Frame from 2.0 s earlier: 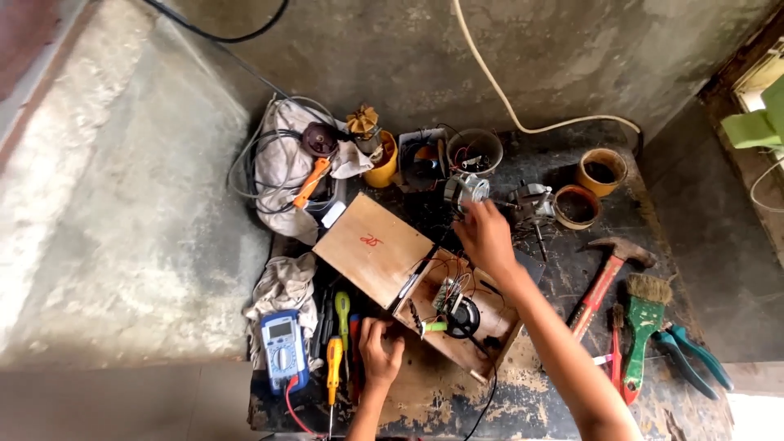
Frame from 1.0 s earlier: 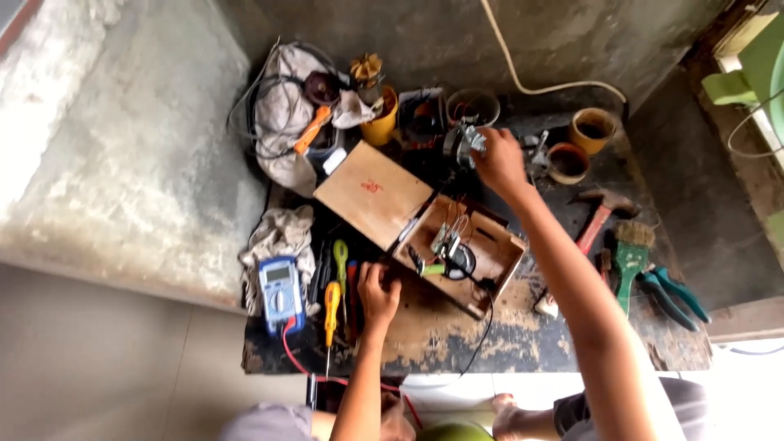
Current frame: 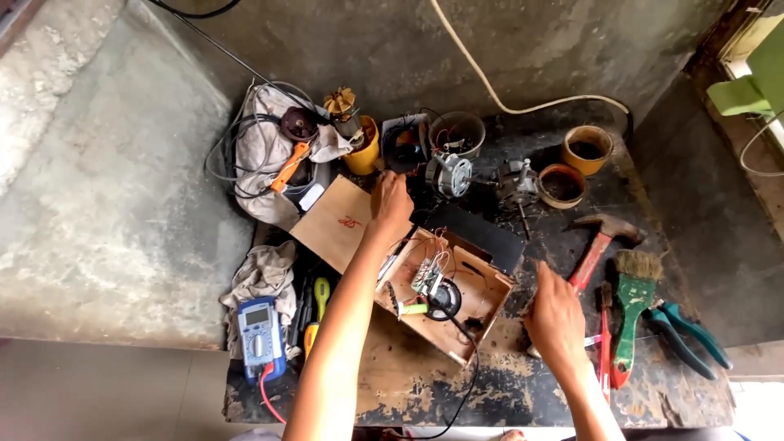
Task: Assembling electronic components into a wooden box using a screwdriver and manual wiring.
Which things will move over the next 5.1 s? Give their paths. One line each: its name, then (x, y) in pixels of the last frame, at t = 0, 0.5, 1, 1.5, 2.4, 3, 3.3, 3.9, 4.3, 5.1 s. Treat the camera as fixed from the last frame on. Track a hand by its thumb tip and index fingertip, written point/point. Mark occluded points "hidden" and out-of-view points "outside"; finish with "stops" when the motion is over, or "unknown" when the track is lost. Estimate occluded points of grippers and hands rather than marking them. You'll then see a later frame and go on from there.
left hand: (400, 189)/(403, 183) (402, 145)/(398, 156) (402, 126)/(402, 139) (400, 129)/(401, 126) (395, 126)/(399, 128) (439, 148)/(430, 137) (433, 127)/(435, 133) (432, 122)/(424, 110) (440, 140)/(440, 133) (438, 140)/(449, 134)
right hand: (545, 303)/(545, 262) (528, 323)/(529, 302) (523, 324)/(526, 303) (523, 330)/(525, 303) (520, 335)/(524, 308) (520, 334)/(522, 306) (516, 329)/(520, 305) (520, 326)/(528, 315) (523, 328)/(538, 307) (510, 358)/(536, 325)

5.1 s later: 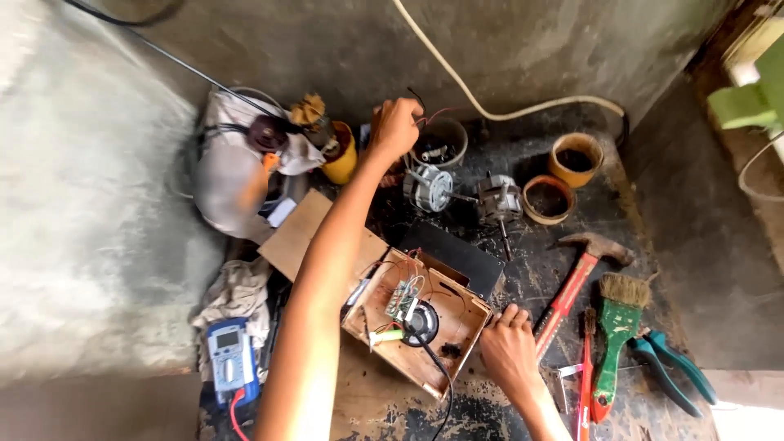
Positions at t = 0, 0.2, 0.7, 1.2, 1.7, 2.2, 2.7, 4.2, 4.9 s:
thin red and black wire: (423, 116) (408, 130) (379, 346) (381, 353) (376, 333) (381, 319) (376, 328) (387, 294) (387, 269)
black multimeter probe: (428, 348) (428, 348) (428, 348) (428, 348) (428, 348) (415, 328) (412, 347) (415, 287) (404, 297)
left hand: (405, 123)/(418, 116) (391, 164)/(399, 149) (371, 361)/(368, 348) (379, 354)/(381, 340) (368, 334)/(370, 327) (373, 323)/(373, 322) (372, 331)/(374, 327) (377, 286)/(382, 278) (374, 262)/(376, 256)
right hand: (482, 355)/(510, 323) (499, 347)/(503, 337) (491, 324)/(473, 310) (392, 331)/(393, 341) (423, 301)/(421, 301) (417, 339)/(414, 327) (418, 353)/(408, 336) (394, 291)/(402, 294) (403, 304)/(398, 286)

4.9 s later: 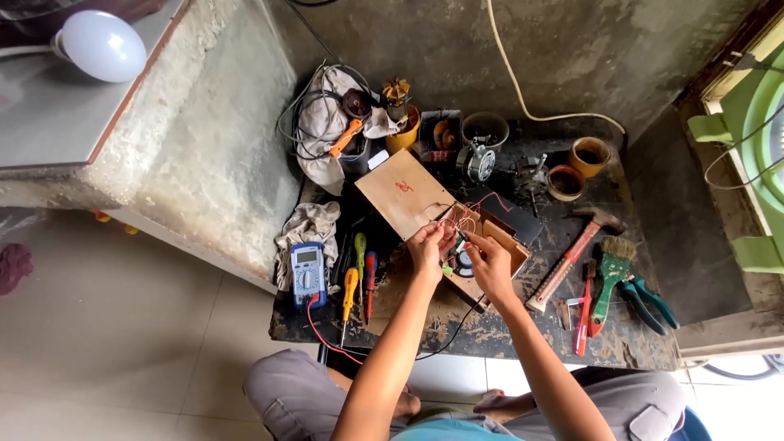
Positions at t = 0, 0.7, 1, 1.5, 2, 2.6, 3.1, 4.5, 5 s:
thin red and black wire: (448, 233) (452, 246) (451, 256) stops
black multimeter probe: (469, 241) (478, 218) (462, 229) (481, 226) (462, 257) (469, 253) (477, 246) stops
left hand: (439, 226)/(440, 223) (450, 238)/(449, 233) (455, 236)/(457, 243) (451, 242)/(455, 245) (445, 236)/(447, 231) (450, 235)/(452, 226) (452, 239)/(453, 227) (460, 230)/(458, 232) (457, 232)/(455, 233)
right hand: (468, 247)/(464, 235) (465, 222)/(464, 235) (450, 237)/(452, 246) (473, 236)/(465, 235) (453, 267)/(456, 271) (467, 246)/(469, 270) (467, 240)/(469, 242) (472, 251)/(471, 249) (472, 249)/(470, 248)

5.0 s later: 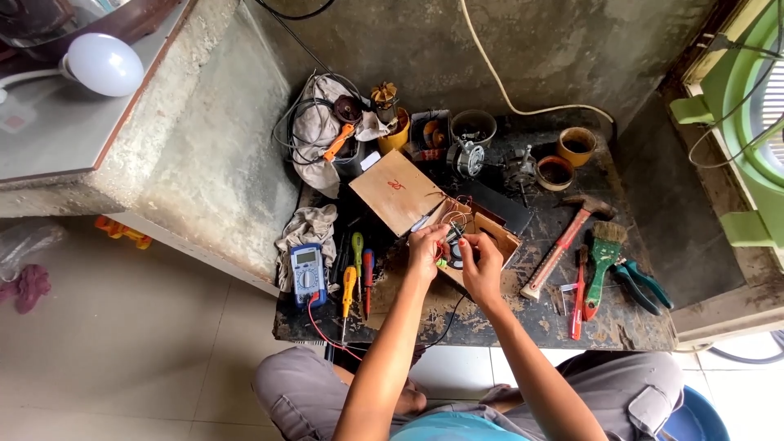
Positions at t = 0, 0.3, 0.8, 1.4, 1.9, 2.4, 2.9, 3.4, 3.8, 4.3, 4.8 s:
wooden box with hinged lid: (434, 223) (434, 223) (434, 223) (427, 232) (430, 241) stops
small blue-green circuit board: (453, 233) (453, 233) (453, 233) (453, 233) (453, 233) (427, 251) (437, 236) (447, 241) (445, 242) (441, 242) (445, 249)
black multimeter probe: (463, 239) (470, 244) (480, 249) (477, 278) (477, 278) hidden hidden hidden hidden hidden hidden
green cylindrical battery: (441, 262) (441, 262) (441, 262) (441, 262) (441, 262) (431, 268) (425, 271) (436, 276) stops
left hand: (447, 224)/(445, 226) (446, 222)/(444, 223) (451, 201)/(444, 211) (424, 264)/(404, 256) (415, 275)/(399, 266) (433, 282)/(426, 275) (428, 280)/(423, 272) (421, 268)/(420, 257) (439, 276)/(442, 264) (447, 268)/(445, 260) (444, 262)/(442, 251)
right hand: (461, 240)/(459, 239) (465, 241)/(468, 241) (478, 250)/(476, 238) (464, 301)/(453, 294) (455, 309)/(452, 303) (449, 266)/(442, 256) (461, 260)/(454, 251) (467, 266)/(463, 259) (444, 264)/(444, 262) (454, 263)/(452, 261) (464, 261)/(466, 250)

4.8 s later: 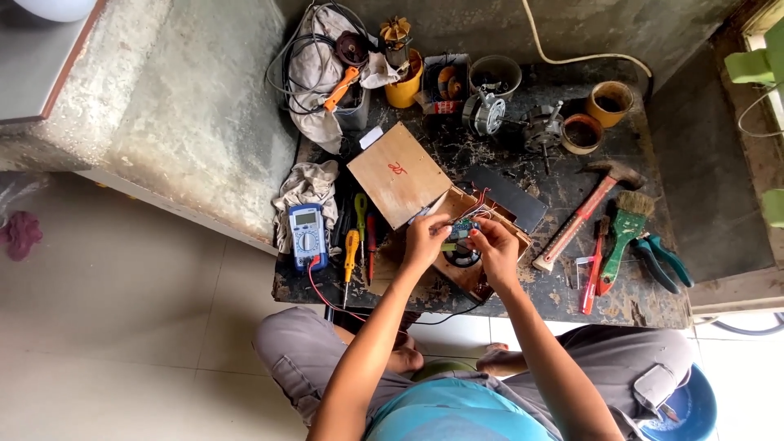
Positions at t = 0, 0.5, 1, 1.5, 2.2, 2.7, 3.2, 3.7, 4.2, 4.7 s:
small blue-green circuit board: (461, 229) (457, 226) (453, 226) (409, 228) (385, 223) (381, 228) (418, 224) (454, 221) (462, 216) (462, 218)
red screwdriver with blue cap: (371, 240) (371, 240) (371, 240) (371, 240) (360, 253) (365, 257) (436, 207) (520, 240) stops
left hand: (450, 230)/(450, 217) (443, 224)/(442, 216) (436, 225)/(439, 212) (433, 223)/(435, 217) (448, 238)/(451, 228) (446, 238)/(448, 227) (449, 242)/(445, 234) (434, 232)/(436, 223) stops
right hand: (473, 231)/(476, 217) (478, 228)/(478, 214) (479, 229)/(481, 213) (427, 220)/(427, 214) (362, 249)/(353, 235) (359, 252)/(364, 242) (434, 234)/(433, 203) (514, 237)/(513, 229) stops

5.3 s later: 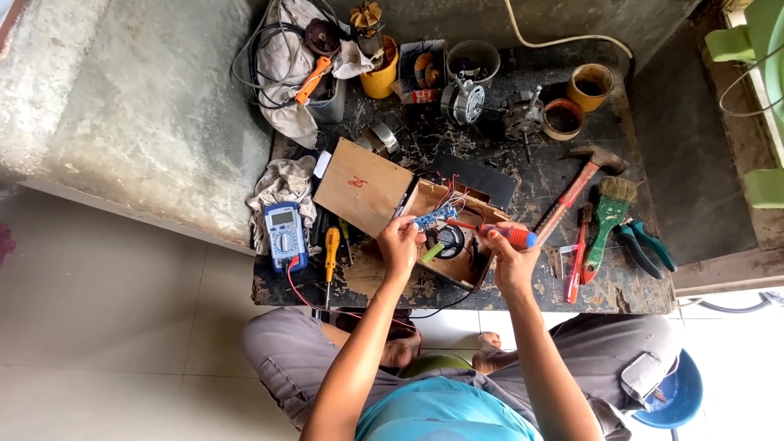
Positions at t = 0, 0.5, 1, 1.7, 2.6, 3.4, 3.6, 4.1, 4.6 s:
right hand: (491, 229)/(501, 221) (485, 230)/(495, 223) (477, 232)/(488, 224) (476, 230)/(488, 222) (488, 227)/(501, 220) (482, 227)/(495, 219) (476, 232)/(490, 223) stops

